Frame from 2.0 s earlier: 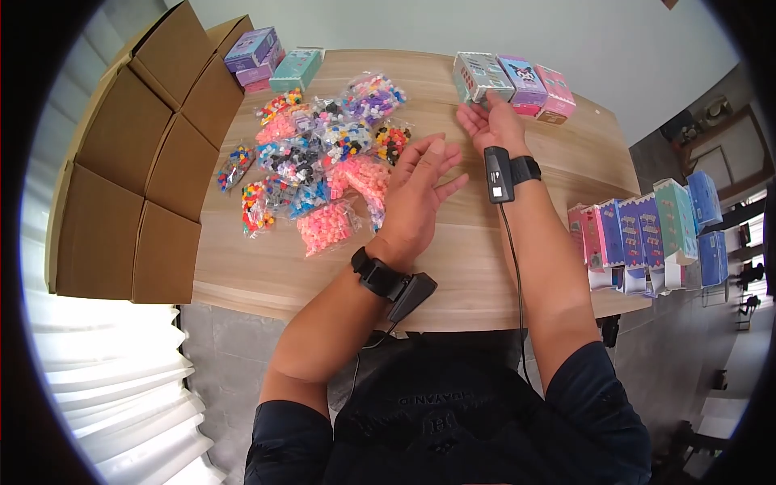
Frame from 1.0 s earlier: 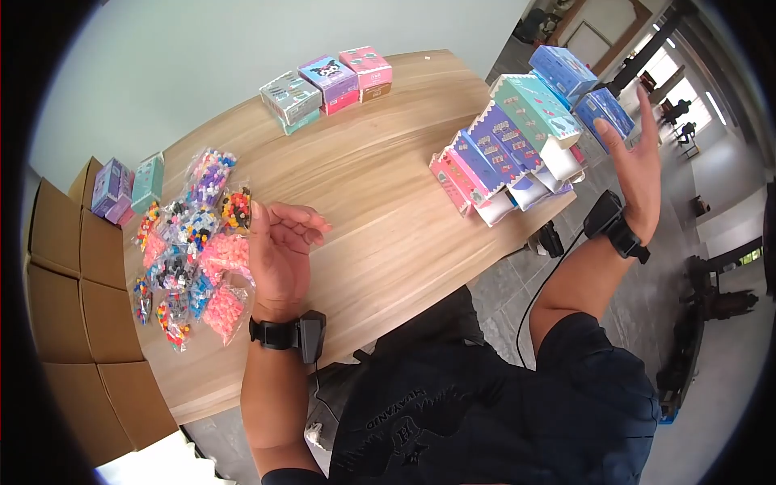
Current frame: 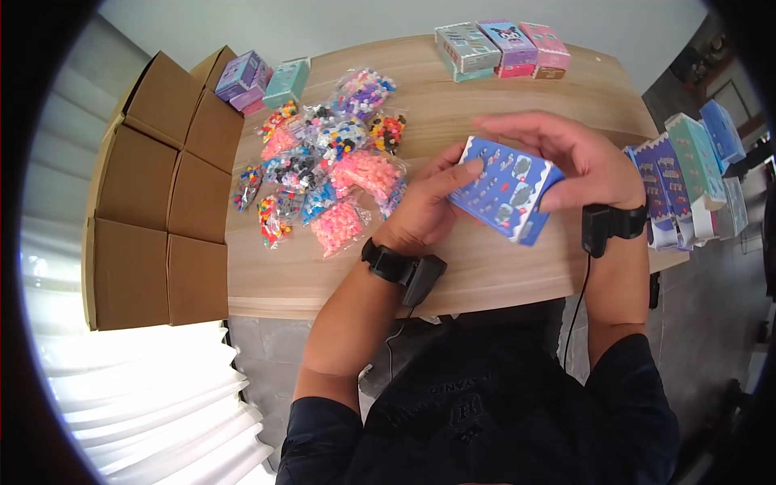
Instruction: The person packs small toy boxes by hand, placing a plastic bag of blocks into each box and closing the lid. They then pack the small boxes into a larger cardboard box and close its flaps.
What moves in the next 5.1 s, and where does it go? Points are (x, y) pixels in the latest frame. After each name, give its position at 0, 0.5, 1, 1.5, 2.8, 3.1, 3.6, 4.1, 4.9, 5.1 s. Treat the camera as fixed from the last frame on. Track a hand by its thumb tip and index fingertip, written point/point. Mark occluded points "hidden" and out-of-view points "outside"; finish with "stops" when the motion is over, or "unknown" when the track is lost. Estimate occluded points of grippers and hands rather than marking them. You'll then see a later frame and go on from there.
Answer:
blue toy box with white scalloped trim: (504, 189) (474, 137) (464, 128) (457, 121) (476, 129) (497, 155) (518, 237) (520, 216) (439, 108) (436, 110)
bag of pink blocks: (366, 173) (366, 173) (366, 173) (366, 173) (366, 173) (366, 173) (357, 171) (459, 100) (536, 67) (521, 84)
left hand: (473, 152)/(496, 145) (447, 137)/(425, 106) (425, 128)/(421, 102) (422, 125)/(431, 108) (440, 130)/(459, 124) (449, 155)/(476, 135) (469, 219)/(513, 189) (461, 193)/(501, 169) (405, 120)/(419, 113) (407, 120)/(420, 113)
right hand: (545, 202)/(490, 126) (511, 119)/(491, 86) (517, 106)/(512, 81) (515, 121)/(503, 109) (566, 93)/(526, 70) (500, 126)/(494, 111) (380, 188)/(360, 162) (500, 89)/(470, 91) (553, 78)/(556, 58) (537, 84)/(539, 64)

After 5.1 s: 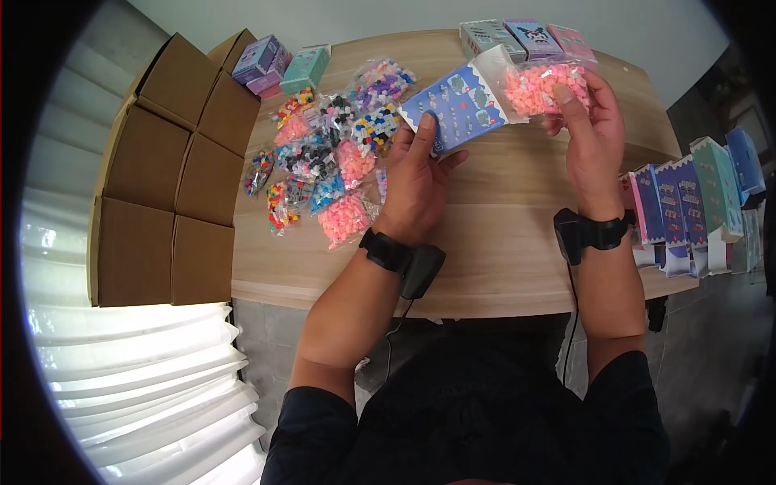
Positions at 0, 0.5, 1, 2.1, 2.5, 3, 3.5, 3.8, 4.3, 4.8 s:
blue toy box with white scalloped trim: (455, 108) (462, 111) (466, 118) (478, 124) (471, 117) (477, 118) (473, 117) (473, 118) (471, 122) (581, 27)
bag of pink blocks: (544, 89) (535, 92) (518, 101) hidden hidden hidden hidden hidden hidden hidden
left hand: (423, 117)/(437, 110) (435, 118)/(445, 110) (440, 119)/(447, 115) (446, 124)/(460, 122) (442, 121)/(448, 117) (457, 127)/(449, 123) (452, 125)/(450, 120) (451, 125)/(460, 119) (438, 120)/(451, 120) (421, 117)/(453, 122)
right hand: (561, 90)/(565, 69) (543, 96)/(547, 76) (526, 102)/(528, 79) (526, 115)/(518, 75) (521, 110)/(514, 67) (525, 102)/(510, 81) (524, 103)/(507, 77) (513, 110)/(501, 76) (516, 122)/(513, 112) (599, 42)/(589, 43)

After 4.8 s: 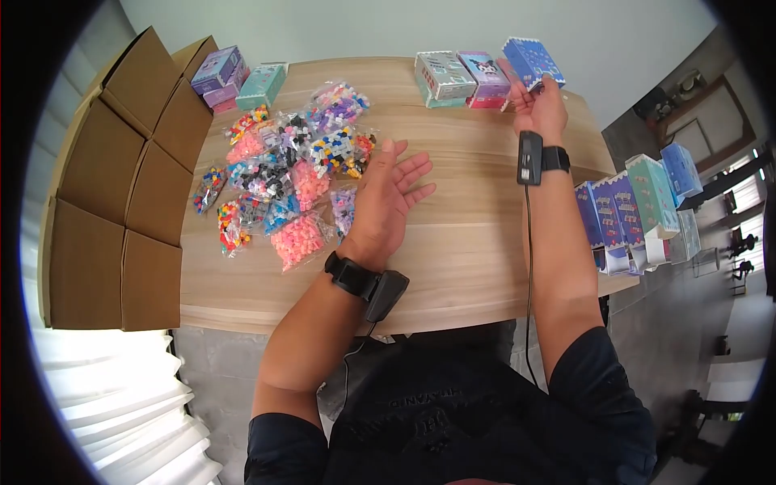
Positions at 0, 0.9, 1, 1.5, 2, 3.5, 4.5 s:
blue toy box with white scalloped trim: (680, 171) (680, 171) (680, 171) (685, 173) (689, 195) (430, 150) (443, 172)
left hand: (384, 141)/(407, 147) (469, 276)/(476, 283) (469, 267)/(480, 275) (476, 246)/(487, 251) (467, 215)/(488, 221) (420, 160)/(395, 124) (366, 138)/(405, 121)
right hand: (546, 76)/(536, 77) (417, 171)/(416, 160) (474, 173)/(472, 160) (703, 179)/(720, 155) (691, 235)/(716, 150) (476, 142)/(472, 128) (414, 205)/(404, 178)

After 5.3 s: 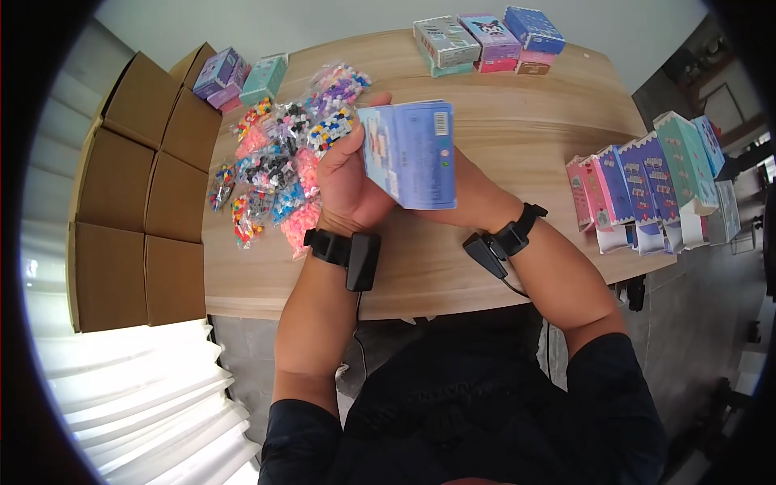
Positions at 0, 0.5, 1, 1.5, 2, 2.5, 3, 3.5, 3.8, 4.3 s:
blue toy box with white scalloped trim: (409, 154) (403, 116) (411, 107) (432, 120) (441, 113) (438, 124) (427, 120) (429, 118) (431, 119) (434, 122)
bag of purple and blue blocks: hidden (460, 105) (486, 87) hidden hidden hidden hidden hidden hidden hidden
left hand: (353, 126)/(387, 100) (339, 111)/(377, 94) (349, 110)/(373, 101) (383, 118)/(411, 117) (381, 112)/(452, 134) (406, 123)/(419, 114) (396, 119)/(403, 101) (394, 118)/(407, 104) (398, 120)/(406, 104) (406, 122)/(408, 103)
right hand: (405, 196)/(400, 174) (470, 115)/(471, 99) (504, 107)/(508, 86) (459, 130)/(460, 87) (464, 113)/(467, 86) (503, 84)/(506, 71) (479, 100)/(469, 90) (488, 90)/(476, 86) (483, 94)/(470, 86) (481, 98)/(471, 88)

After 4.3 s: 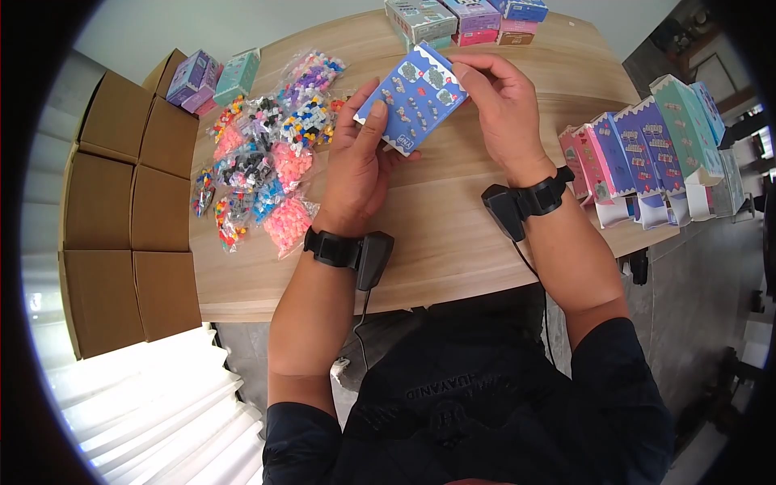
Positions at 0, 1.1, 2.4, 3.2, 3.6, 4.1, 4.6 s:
blue toy box with white scalloped trim: (411, 99) (454, 5) outside stops
mint green toy box: (687, 127) (687, 127) (687, 127) (687, 127) (682, 123) (446, 126) (359, 85)
bag of blue, white and yellow blocks: (308, 122) (308, 122) (305, 122) (393, 105) (393, 105) (393, 105) (409, 106)
left hand: (378, 103)/(381, 83) (363, 102)/(367, 88) (443, 214)/(450, 225) (438, 182)/(453, 187) (435, 179)/(457, 181) (371, 107)/(429, 101) (327, 100)/(348, 86)
right hand: (458, 69)/(448, 60) (486, 11)/(480, 10) (320, 128)/(277, 96) (689, 144)/(727, 91) (687, 175)/(709, 133) (505, 155)/(456, 126) (409, 114)/(408, 76)

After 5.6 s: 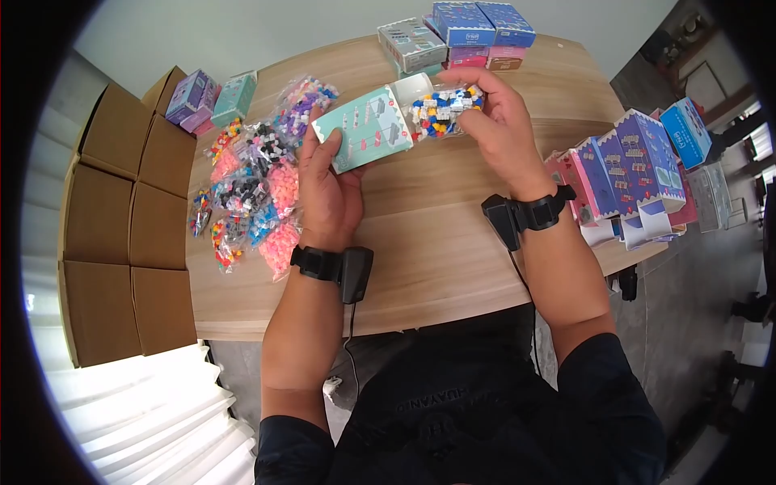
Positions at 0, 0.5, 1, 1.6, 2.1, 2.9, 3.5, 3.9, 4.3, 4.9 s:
mint green toy box: (364, 129) (363, 126) (374, 135) (376, 127) (382, 123) (381, 122) (384, 123) (383, 119) (395, 103) (411, 28)
left hand: (334, 132)/(329, 109) (334, 133)/(325, 109) (344, 133)/(334, 106) (343, 132)/(342, 109) (347, 132)/(348, 112) (346, 133)/(348, 113) (348, 132)/(351, 111) (353, 136)/(352, 111) (336, 134)/(340, 114) (331, 131)/(341, 115)
right hand: (460, 115)/(442, 77) (472, 106)/(453, 74) (467, 116)/(441, 92) (444, 112)/(447, 71) (437, 104)/(433, 95) (430, 106)/(422, 82) (426, 109)/(423, 91) (425, 103)/(421, 101) (435, 86)/(438, 97) (430, 42)/(426, 46)

